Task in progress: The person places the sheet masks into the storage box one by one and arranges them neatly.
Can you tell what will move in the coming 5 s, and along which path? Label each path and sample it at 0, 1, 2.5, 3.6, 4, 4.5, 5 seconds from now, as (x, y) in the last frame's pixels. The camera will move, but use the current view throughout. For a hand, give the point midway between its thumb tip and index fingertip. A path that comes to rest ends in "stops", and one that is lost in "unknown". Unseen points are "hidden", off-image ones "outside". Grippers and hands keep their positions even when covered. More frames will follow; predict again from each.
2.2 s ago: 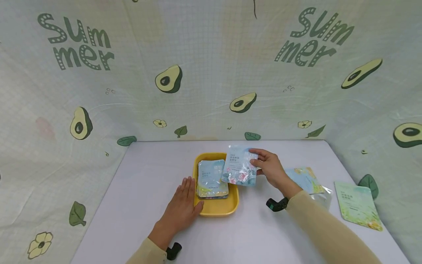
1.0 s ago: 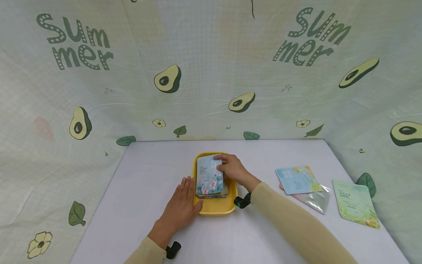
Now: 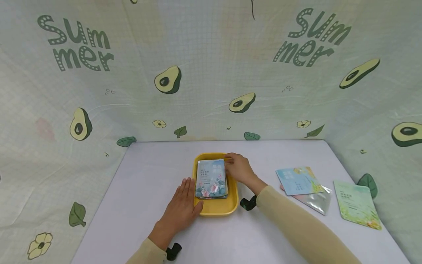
light blue and yellow sheet mask packet: (299, 180) (298, 180) (255, 171) (251, 179) (251, 179) (252, 175) (251, 171)
right hand: (226, 161) (290, 183) (260, 190) (251, 173) (253, 173) (257, 166) (257, 161)

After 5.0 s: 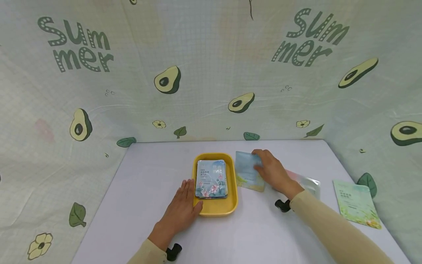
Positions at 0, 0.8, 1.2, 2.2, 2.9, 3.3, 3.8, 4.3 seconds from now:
light blue and yellow sheet mask packet: (250, 171) (251, 168) (253, 168) (244, 163) (220, 169) (212, 174) stops
right hand: (256, 161) (259, 160) (262, 160) (255, 155) (228, 160) (219, 163) (218, 165) (223, 162)

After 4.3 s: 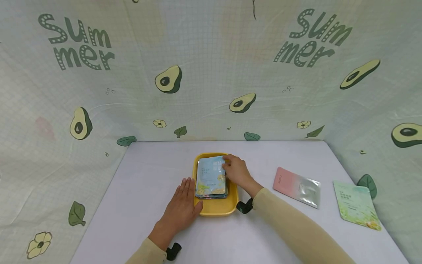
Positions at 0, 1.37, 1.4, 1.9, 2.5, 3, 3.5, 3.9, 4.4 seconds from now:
pink and silver sheet mask packet: (297, 187) (294, 186) (294, 186) (294, 188) (267, 187) (252, 181) stops
right hand: (223, 162) (293, 177) (296, 179) (311, 194) (279, 205) (261, 194) (250, 173) (249, 175) (252, 176)

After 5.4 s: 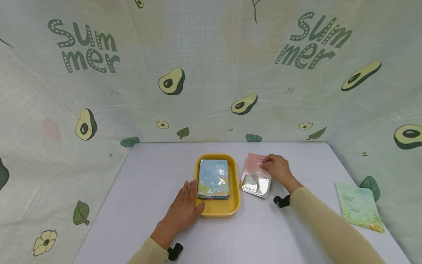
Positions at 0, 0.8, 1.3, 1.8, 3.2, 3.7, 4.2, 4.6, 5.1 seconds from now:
pink and silver sheet mask packet: (257, 175) (253, 176) (254, 171) (258, 164) (213, 177) stops
right hand: (265, 165) (261, 173) (265, 165) (268, 158) (219, 169) (221, 169) (229, 166) (245, 162) (295, 170)

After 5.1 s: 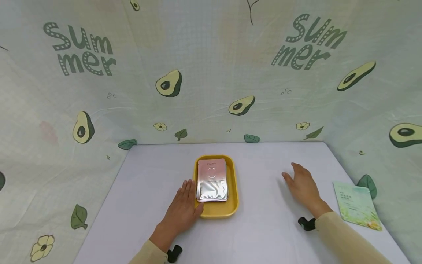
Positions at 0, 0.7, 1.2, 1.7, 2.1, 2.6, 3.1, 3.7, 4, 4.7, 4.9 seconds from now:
green sheet mask packet: (356, 205) (356, 205) (325, 193) (287, 178) (271, 177) (264, 177) stops
right hand: (292, 170) (346, 200) (316, 187) (278, 176) (272, 180) (261, 180) (263, 172) (264, 173) (264, 171) (266, 167) (267, 168)

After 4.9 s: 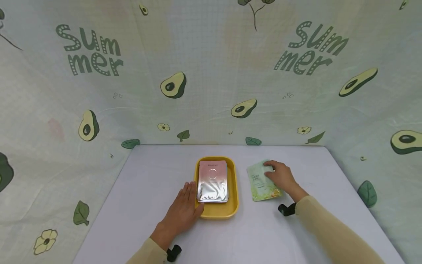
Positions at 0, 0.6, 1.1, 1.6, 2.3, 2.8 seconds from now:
green sheet mask packet: (264, 180) (261, 177) (251, 170) (225, 174) (212, 180) (212, 180)
right hand: (267, 171) (268, 165) (259, 159) (232, 163) (221, 170) (222, 169)

